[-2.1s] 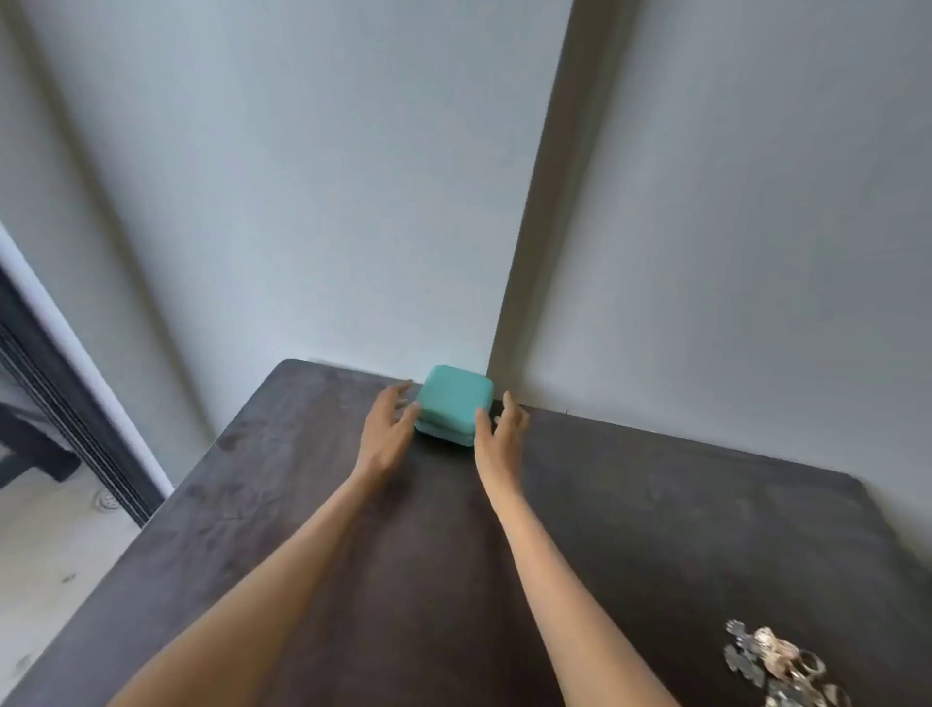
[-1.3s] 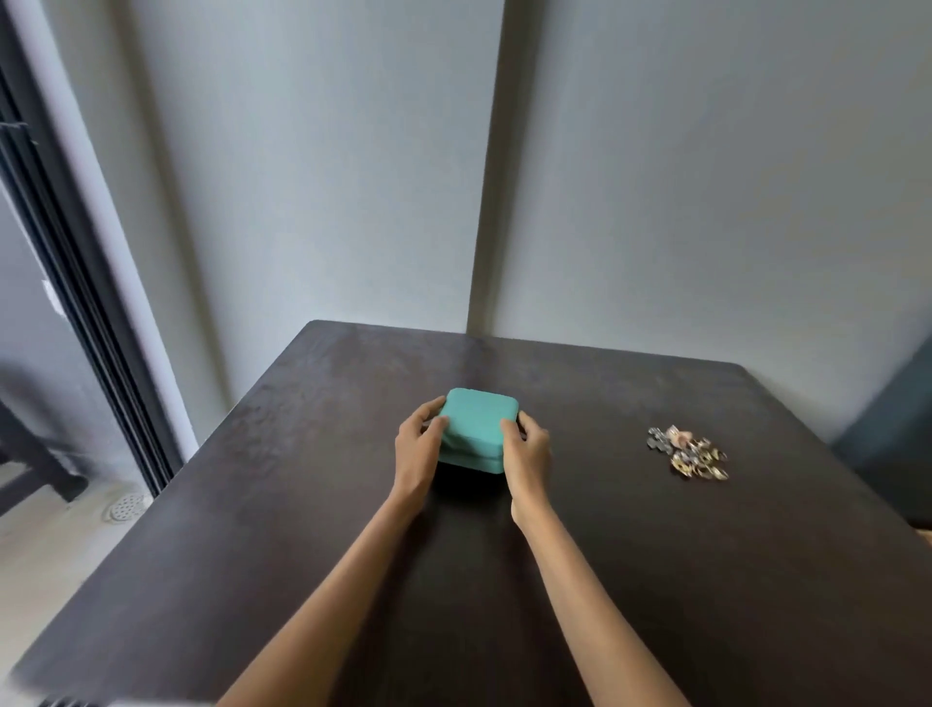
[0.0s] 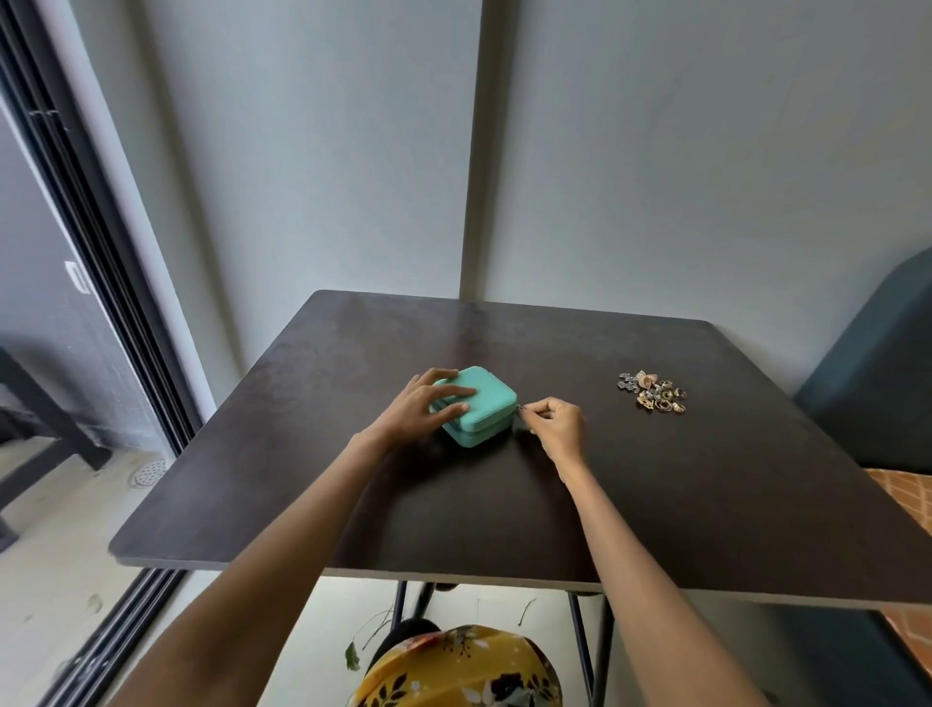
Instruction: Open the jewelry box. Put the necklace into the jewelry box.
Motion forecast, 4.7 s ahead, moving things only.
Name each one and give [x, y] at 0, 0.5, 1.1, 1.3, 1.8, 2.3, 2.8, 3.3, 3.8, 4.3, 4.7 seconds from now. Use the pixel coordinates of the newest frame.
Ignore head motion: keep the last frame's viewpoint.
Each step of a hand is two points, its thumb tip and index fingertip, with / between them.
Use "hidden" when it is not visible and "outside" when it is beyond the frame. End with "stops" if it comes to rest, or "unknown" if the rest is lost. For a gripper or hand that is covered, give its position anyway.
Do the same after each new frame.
teal jewelry box: [479, 405] [481, 400] [480, 399] [461, 396] [438, 399] [440, 396] [400, 405] [393, 392] [380, 394] stops
left hand: [465, 407]/[474, 392] [468, 409]/[465, 395] [474, 433]/[468, 435] [452, 428]/[449, 425] [397, 378]/[394, 377] [414, 362]/[411, 344] [385, 373]/[390, 366] [365, 336]/[364, 363] [359, 359]/[353, 357] [390, 403]/[388, 397] [380, 381]/[380, 383]
right hand: [516, 415]/[519, 417] [481, 428]/[479, 440] [508, 399]/[509, 417] [463, 394]/[492, 394] [457, 394]/[470, 377] [444, 417]/[482, 368] [409, 445]/[439, 368] [399, 448]/[431, 369] [382, 431]/[408, 383] [403, 410]/[402, 404] [398, 381]/[402, 386]

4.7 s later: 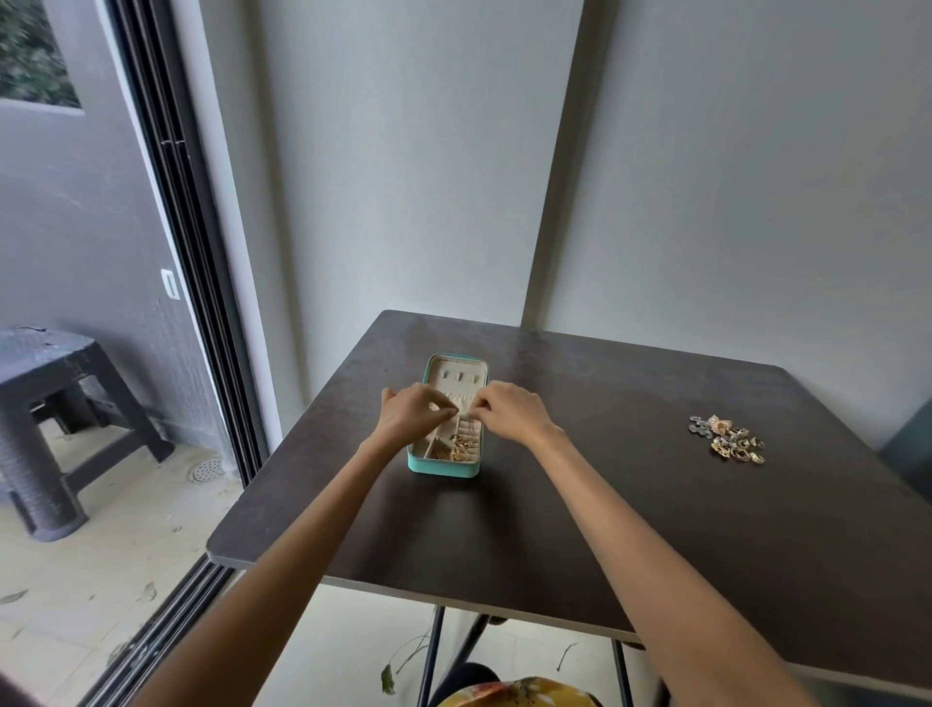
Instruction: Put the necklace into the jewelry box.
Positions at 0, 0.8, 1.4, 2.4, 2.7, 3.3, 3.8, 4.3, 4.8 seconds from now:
thin chain necklace with ring pendant: [459, 417] [485, 372] [471, 383] [477, 335] [481, 322] [484, 334] [502, 385] [513, 356] [491, 357]
left hand: [455, 406]/[452, 407] [487, 314]/[492, 316] [471, 335]/[480, 331] [457, 397]/[462, 386] [450, 406]/[453, 400] [444, 387]/[448, 382] [448, 344]/[452, 333] [443, 390]/[461, 376] [459, 410]/[468, 404]
right hand: [472, 407]/[474, 412] [504, 304]/[497, 313] [498, 337]/[491, 344] [499, 266]/[494, 259] [508, 240]/[504, 229] [496, 254]/[490, 248] [503, 332]/[477, 347] [516, 281]/[482, 270] [512, 285]/[475, 269]

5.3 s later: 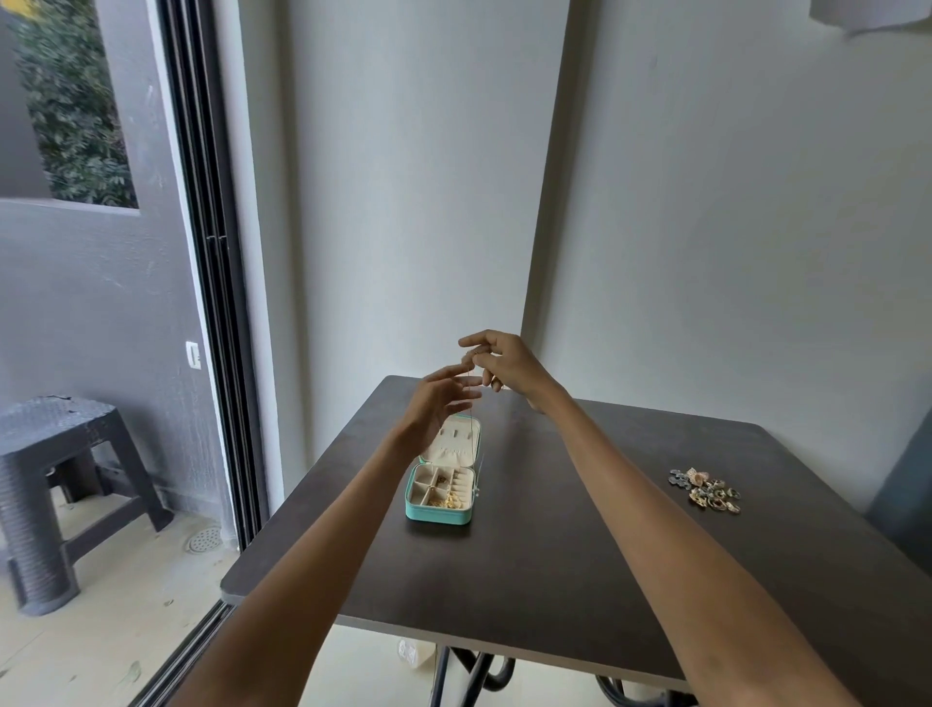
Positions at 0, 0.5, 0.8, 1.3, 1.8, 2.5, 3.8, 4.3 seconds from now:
thin chain necklace with ring pendant: [476, 437] [493, 422] [526, 430] [583, 484] [591, 501] [593, 493] [610, 476] [611, 475]
left hand: [461, 388]/[479, 377] [493, 356]/[503, 362] [511, 362]/[522, 367] [576, 420]/[581, 434] [588, 444]/[586, 451] [579, 452]/[588, 452] [590, 431]/[599, 433] [596, 432]/[601, 432]
right hand: [480, 358]/[464, 346] [505, 362]/[501, 360] [538, 354]/[532, 368] [610, 410]/[601, 422] [600, 443]/[599, 457] [615, 473]/[592, 467] [647, 503]/[619, 506] [648, 503]/[619, 504]

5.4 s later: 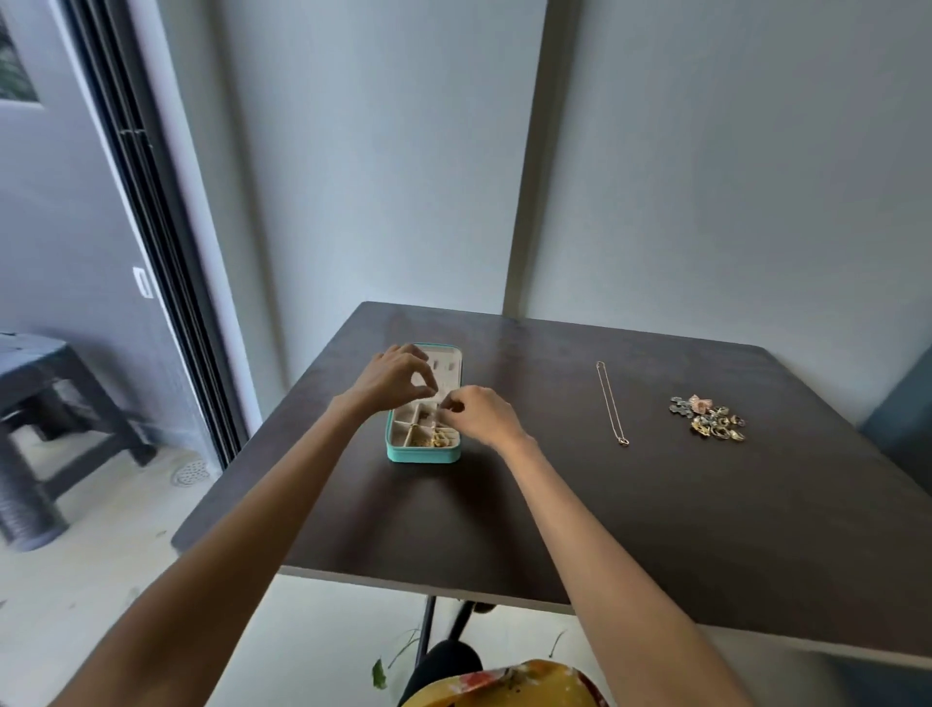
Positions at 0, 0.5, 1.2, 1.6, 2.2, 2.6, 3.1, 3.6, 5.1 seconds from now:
thick gold chain necklace: [438, 437] [437, 420] [512, 358] [539, 410] [542, 412] [540, 410] [551, 401] [566, 386] [553, 392]
left hand: [430, 396]/[430, 390] [434, 390]/[438, 389] [502, 277]/[512, 276] [539, 311]/[544, 315] [537, 368]/[535, 370] [525, 369]/[532, 367] [539, 365]/[548, 365] [535, 352]/[548, 353] [428, 395]/[418, 396]
right hand: [435, 416]/[444, 415] [442, 400]/[448, 409] [529, 301]/[525, 298] [554, 337]/[550, 346] [559, 382]/[559, 397] [572, 388]/[553, 384] [570, 426]/[545, 437] [578, 420]/[555, 428] [457, 401]/[446, 390]

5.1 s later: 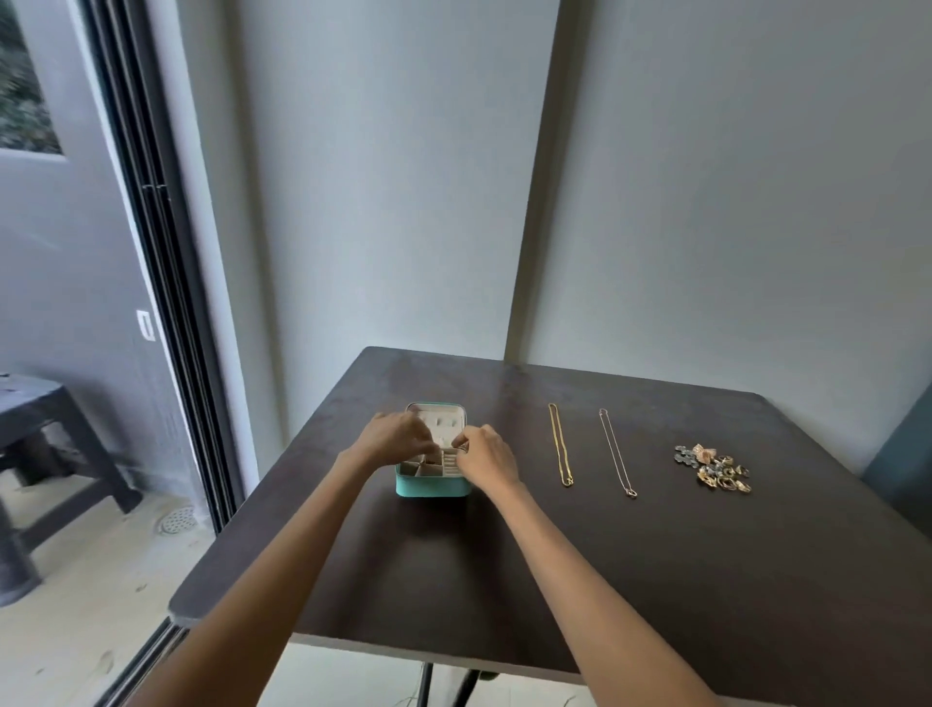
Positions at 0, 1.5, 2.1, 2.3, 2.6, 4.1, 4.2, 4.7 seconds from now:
thin chain necklace with small pendant: hidden [446, 414] [515, 411] [527, 406] [529, 409] [533, 396] [530, 410] [556, 430]
left hand: [438, 445]/[427, 446] [469, 364]/[465, 372] [504, 335]/[508, 343] [508, 344]/[516, 350] [489, 338]/[504, 336] [507, 370]/[516, 374] [517, 375]/[528, 374] [554, 336]/[559, 363]
right hand: [466, 451]/[454, 440] [460, 381]/[457, 385] [540, 332]/[544, 343] [553, 314]/[548, 319] [571, 354]/[581, 367] [580, 336]/[577, 354] [575, 334]/[568, 351] [570, 338]/[578, 363]

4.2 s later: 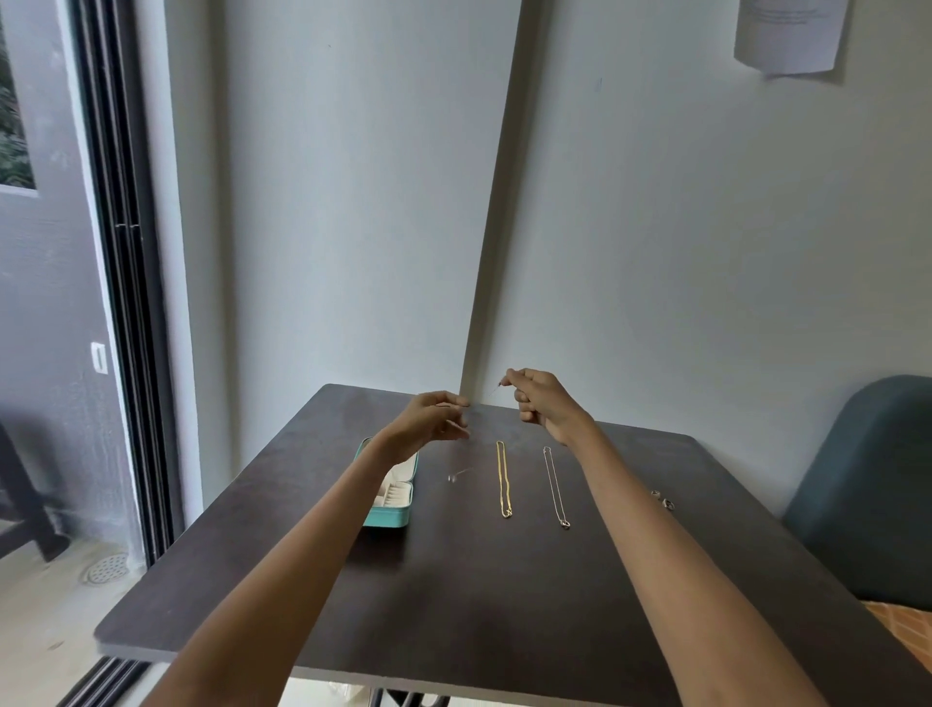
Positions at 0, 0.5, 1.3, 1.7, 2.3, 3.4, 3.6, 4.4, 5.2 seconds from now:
thin chain necklace with small pendant: [469, 442] [489, 459] [472, 498] [466, 507] [465, 492] [465, 491] [462, 490] [464, 491] [463, 467]
left hand: [458, 410]/[469, 409] [490, 374]/[493, 399] [474, 420]/[470, 434] [465, 432]/[457, 438] [461, 438]/[465, 439] [461, 433]/[469, 433] [460, 433]/[470, 434] [455, 441]/[473, 438] [540, 443]/[536, 443]
right hand: [509, 374]/[503, 388] [503, 376]/[510, 399] [494, 429]/[487, 438] [476, 434]/[473, 447] [491, 469]/[470, 473] [491, 513]/[468, 516] [486, 510]/[463, 514] [490, 503]/[464, 510] [555, 451]/[551, 451]

